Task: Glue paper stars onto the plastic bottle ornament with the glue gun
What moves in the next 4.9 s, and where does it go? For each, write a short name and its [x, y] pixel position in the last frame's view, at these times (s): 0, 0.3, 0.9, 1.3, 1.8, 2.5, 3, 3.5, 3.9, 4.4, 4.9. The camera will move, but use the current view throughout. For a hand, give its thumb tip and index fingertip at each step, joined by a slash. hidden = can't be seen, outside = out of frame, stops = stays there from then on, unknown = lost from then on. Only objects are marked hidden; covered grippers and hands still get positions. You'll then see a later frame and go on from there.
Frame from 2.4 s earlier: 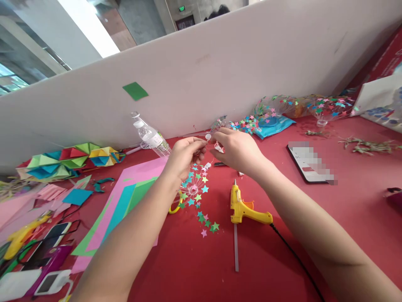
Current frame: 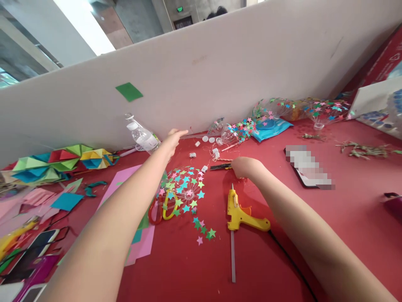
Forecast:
copper wire string light with white battery box: hidden hidden [186, 191] [183, 270] [200, 262] [208, 248] [210, 249] [207, 254] [207, 244] [211, 253] [207, 251]
right hand: [240, 178]/[237, 178] [235, 162]/[228, 161] [209, 189]/[190, 183] [215, 195]/[208, 197] [210, 214]/[217, 210] [229, 209]/[228, 195] [221, 213]/[218, 210] [223, 223]/[220, 221] [217, 220]/[213, 211] [218, 222]/[214, 227] [223, 229]/[213, 227]

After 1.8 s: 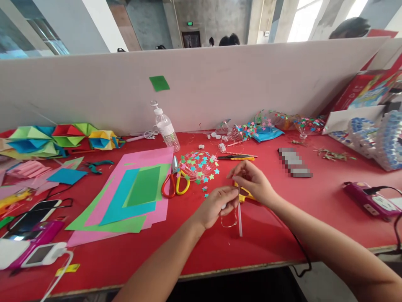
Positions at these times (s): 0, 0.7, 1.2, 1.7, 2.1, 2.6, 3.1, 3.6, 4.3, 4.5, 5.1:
copper wire string light with white battery box: [225, 207] [227, 203] [227, 206] [225, 210] [224, 203] [228, 207] [226, 206] [221, 199] [220, 196] [223, 200] [228, 201]
left hand: [241, 191]/[240, 203] [237, 187]/[237, 196] [238, 189]/[236, 198] [239, 189]/[233, 200] [234, 186]/[232, 196] [236, 190]/[239, 196] [237, 186]/[237, 199] [229, 182]/[232, 196] [231, 184]/[228, 189] [233, 185]/[232, 193] [233, 186]/[232, 193]
right hand: [233, 175]/[238, 174] [244, 176]/[243, 168] [236, 181]/[232, 181] [237, 188]/[232, 190] [234, 185]/[228, 181] [235, 185]/[231, 190] [238, 190]/[232, 188] [236, 193]/[229, 189] [237, 194]/[228, 192] [235, 185]/[232, 183] [235, 188]/[238, 194]

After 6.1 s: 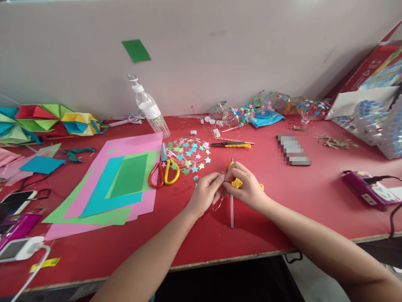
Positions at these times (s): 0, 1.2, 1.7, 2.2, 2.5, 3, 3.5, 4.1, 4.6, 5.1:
copper wire string light with white battery box: [219, 195] [215, 193] [220, 190] [220, 192] [219, 189] [220, 184] [217, 192] [222, 186] [217, 189] [213, 191]
left hand: [225, 174]/[224, 187] [227, 178]/[233, 183] [227, 179]/[228, 182] [230, 180]/[227, 187] [226, 179]/[225, 181] [224, 174]/[223, 179] [227, 179]/[224, 188] [227, 179]/[226, 184] [224, 176]/[225, 181] [224, 174]/[224, 180]
right hand: [225, 182]/[229, 186] [226, 174]/[232, 177] [235, 174]/[234, 178] [230, 185]/[225, 186] [230, 184]/[224, 185] [226, 177]/[224, 173] [225, 181]/[229, 181] [230, 180]/[228, 184] [227, 183]/[222, 186] [224, 178]/[224, 172]

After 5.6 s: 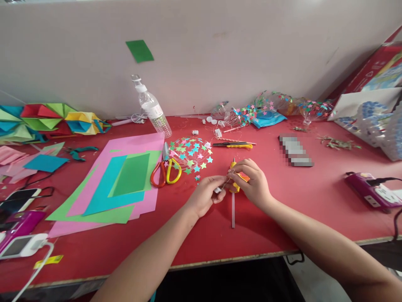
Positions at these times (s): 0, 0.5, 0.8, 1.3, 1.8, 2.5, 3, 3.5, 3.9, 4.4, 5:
copper wire string light with white battery box: [218, 190] [221, 190] [220, 188] [221, 188] [226, 178] [238, 161] [236, 164] [235, 165] [228, 174] [224, 175] [224, 173]
plastic bottle ornament with paper stars: [192, 154] [192, 154] [192, 154] [192, 154] [192, 154] [192, 154] [192, 154] [193, 149] [190, 148] [205, 156] [208, 159]
left hand: [229, 178]/[231, 185] [229, 177]/[228, 188] [226, 178]/[229, 187] [229, 178]/[229, 185] [227, 176]/[229, 177] [230, 184]/[233, 182] [190, 171]/[175, 171] [201, 162]/[189, 161] [204, 159]/[202, 158] [220, 172]/[217, 165] [222, 174]/[219, 168]
right hand: [231, 172]/[232, 177] [229, 181]/[227, 184] [230, 179]/[225, 182] [228, 174]/[226, 172] [232, 174]/[233, 169] [238, 166]/[236, 158] [236, 169]/[236, 164] [235, 171]/[235, 167] [225, 179]/[227, 173] [223, 180]/[227, 173] [225, 176]/[228, 175]

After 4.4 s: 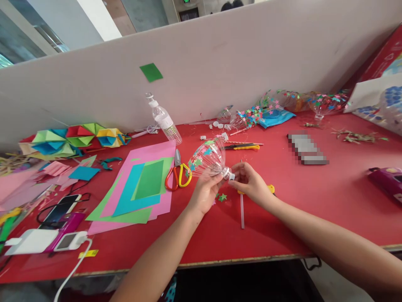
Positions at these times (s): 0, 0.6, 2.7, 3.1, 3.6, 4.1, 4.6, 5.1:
plastic bottle ornament with paper stars: [209, 159] [213, 162] [197, 125] stops
yellow glue gun: [244, 190] [244, 190] [244, 190] [244, 190] [244, 180] [248, 180] [258, 173] [274, 165]
left hand: [225, 174]/[223, 168] [228, 176]/[225, 170] [200, 134]/[194, 129] [192, 135]/[191, 135] [202, 168]/[201, 177] [197, 175]/[199, 173] [218, 202]/[225, 183] [205, 202]/[211, 180]
right hand: [229, 181]/[233, 174] [231, 177]/[235, 177] [236, 183]/[233, 186] [236, 178]/[234, 182] [237, 170]/[247, 182] [258, 189]/[251, 188] [270, 178]/[262, 179] [286, 164]/[277, 166]

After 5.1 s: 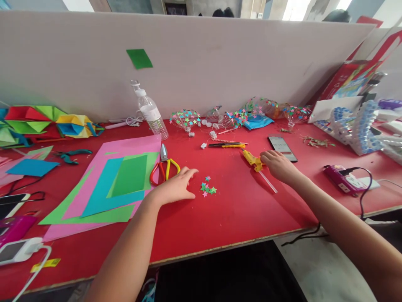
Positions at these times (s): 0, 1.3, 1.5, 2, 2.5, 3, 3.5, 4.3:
red and yellow scissors: [165, 166] [165, 166] [165, 166] [172, 164] [169, 161] [169, 161] [164, 161] [153, 163]
bunch of loose paper stars: [207, 188] [220, 172] [227, 162] stops
small dark green paper sheet: [129, 175] [129, 175] [129, 175] [129, 175] [129, 175] [129, 175] [129, 175] [120, 167]
light green paper sheet: [151, 167] [151, 167] [151, 167] [151, 167] [151, 167] [151, 167] [151, 167] [125, 162]
left hand: [194, 196]/[200, 175] [182, 166]/[184, 163] [169, 163]/[167, 159] [176, 169]/[170, 160] [141, 167]/[121, 165] [133, 175]/[104, 175] [137, 176]/[120, 172] [135, 169]/[117, 170]
right hand: [268, 161]/[259, 163] [216, 178]/[216, 167] [211, 191]/[207, 180] [200, 184]/[195, 180] [196, 186]/[191, 186] [194, 191]/[188, 193] [166, 169]/[163, 163] [133, 147]/[135, 149]

